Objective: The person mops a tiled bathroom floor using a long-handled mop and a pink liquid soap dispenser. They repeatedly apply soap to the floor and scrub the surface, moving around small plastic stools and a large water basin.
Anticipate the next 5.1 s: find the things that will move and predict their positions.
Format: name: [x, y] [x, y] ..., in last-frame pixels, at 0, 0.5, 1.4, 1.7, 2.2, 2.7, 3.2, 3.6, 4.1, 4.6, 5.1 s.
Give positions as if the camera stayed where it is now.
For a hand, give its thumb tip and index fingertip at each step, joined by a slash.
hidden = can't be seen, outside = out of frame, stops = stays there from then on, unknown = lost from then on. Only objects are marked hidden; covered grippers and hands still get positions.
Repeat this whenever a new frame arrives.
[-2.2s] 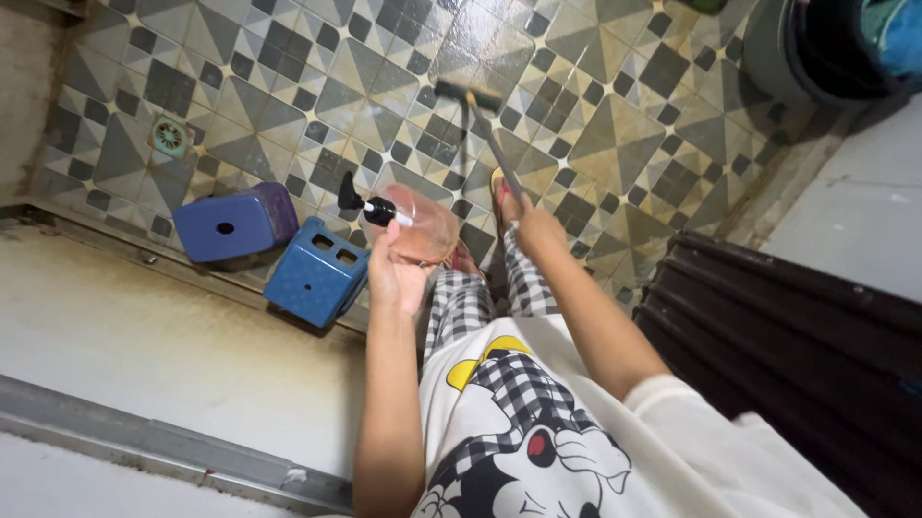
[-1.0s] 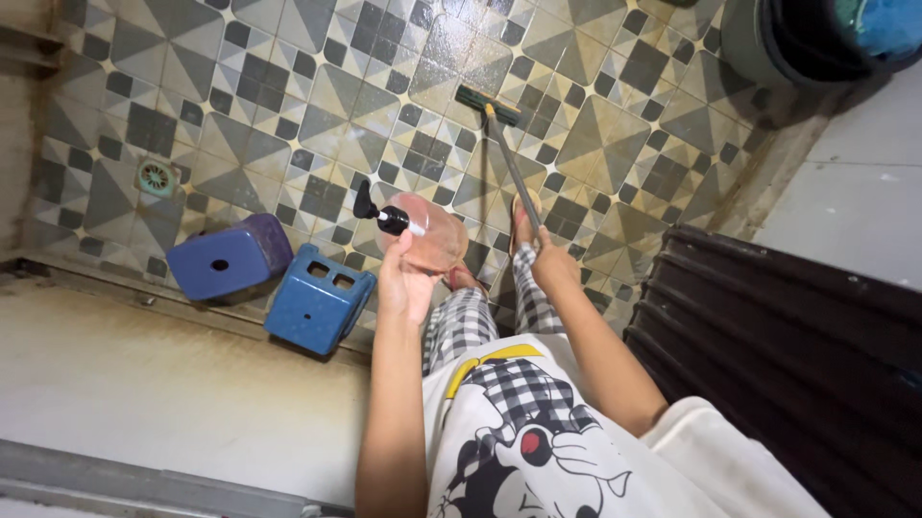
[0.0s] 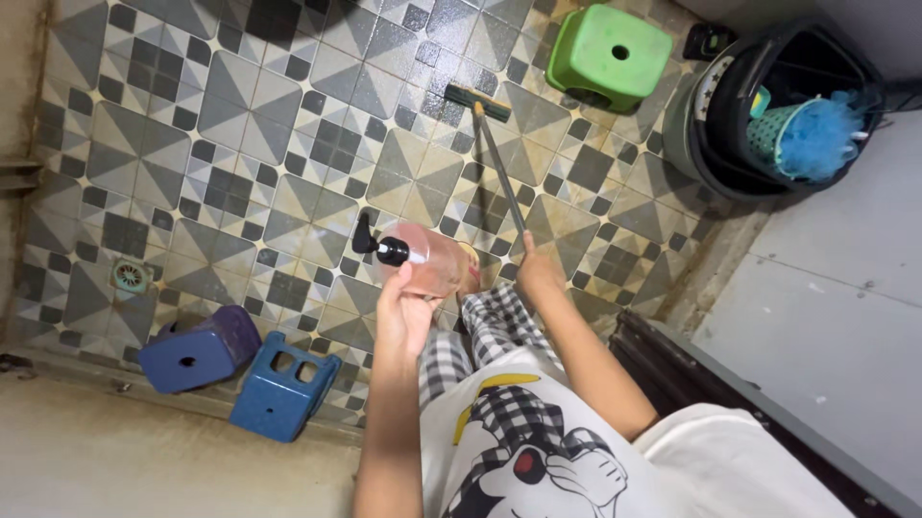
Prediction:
pink soap pump bottle: [419, 259] [412, 188] [398, 44] [406, 18] [411, 26] [411, 22] [406, 28] [388, 24] [376, 66] [347, 102] [361, 151]
long-handled floor scrub brush: [501, 170] [510, 80] [517, 54] [530, 15] outside outside outside outside [467, 3] [470, 82] [473, 96]
left hand: [403, 268]/[415, 249] [398, 189]/[412, 173] [385, 34]/[407, 32] [394, 11]/[416, 7] [397, 17]/[423, 19] [400, 13]/[422, 15] [390, 26]/[411, 22] [369, 24]/[389, 21] [362, 69]/[383, 61] [327, 94]/[352, 92] [356, 153]/[356, 132]
right hand: [526, 270]/[529, 232] [529, 159]/[535, 133] [528, 154]/[538, 130] [549, 112]/[554, 91] [556, 95]/[559, 63] [550, 67]/[556, 36] [532, 39]/[531, 8] outside [513, 90]/[511, 61] [504, 168]/[506, 136] [509, 146]/[513, 132]

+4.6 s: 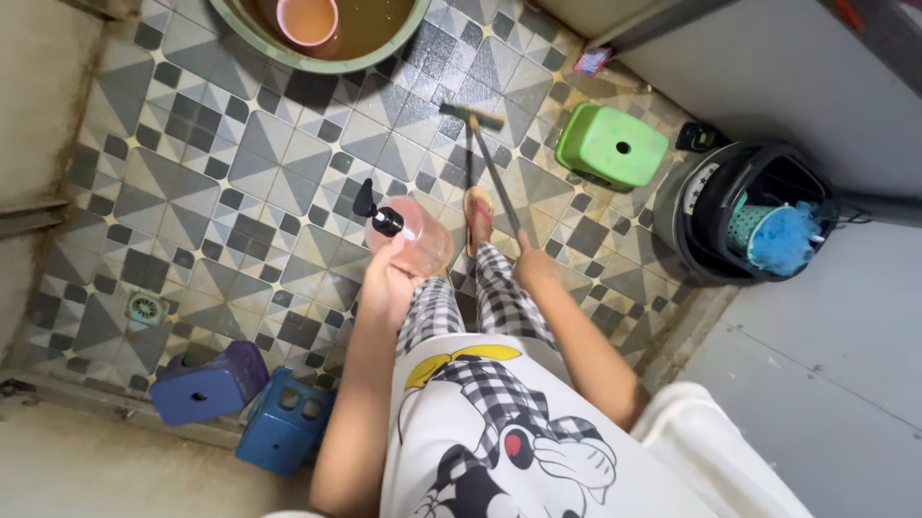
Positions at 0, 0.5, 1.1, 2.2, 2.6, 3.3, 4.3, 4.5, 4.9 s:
pink soap pump bottle: [409, 235] [420, 279] [459, 395] outside outside outside outside outside outside
long-handled floor scrub brush: [496, 180] [501, 202] [492, 286] [454, 384] [437, 392] [407, 412] [441, 455] [403, 449] [432, 473]
left hand: [397, 235]/[411, 220] [421, 290]/[413, 256] [456, 408]/[455, 375] outside/[397, 516] outside outside outside outside outside
right hand: [521, 257]/[524, 227] [530, 248]/[533, 232] [531, 326]/[528, 307] [483, 430]/[485, 403] [484, 437]/[477, 414] [460, 447]/[448, 424] [514, 492]/[494, 470] [475, 477]/[453, 456] [498, 500]/[476, 479]

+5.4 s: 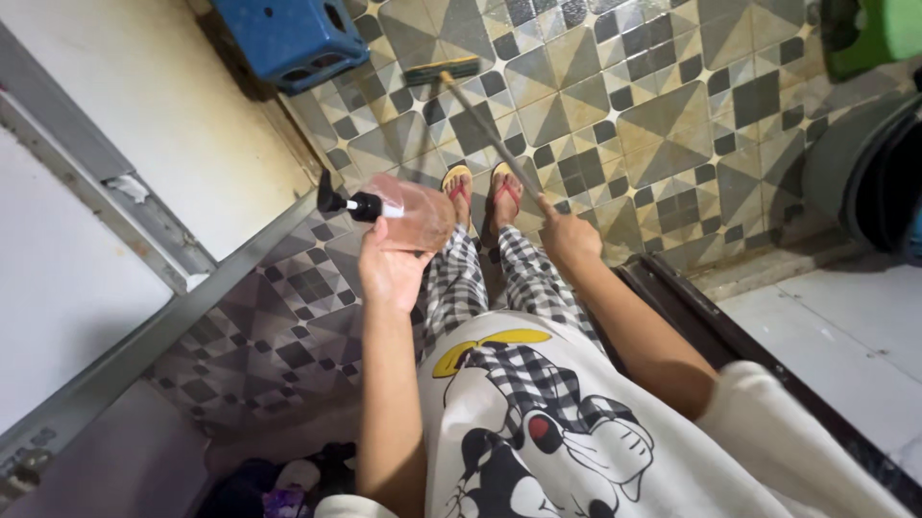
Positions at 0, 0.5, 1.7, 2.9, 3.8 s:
pink soap pump bottle: [401, 213] [398, 210] [389, 196] [390, 207] [406, 223]
long-handled floor scrub brush: [494, 138] [451, 82] [450, 89] [493, 153] [458, 138]
left hand: [376, 222]/[397, 198] [373, 217]/[399, 197] [365, 203]/[389, 187] [365, 215]/[388, 190] [382, 236]/[405, 203]
right hand: [542, 222]/[534, 190] [498, 174]/[490, 134] [498, 184]/[496, 146] [562, 246]/[546, 204] [502, 217]/[493, 183]

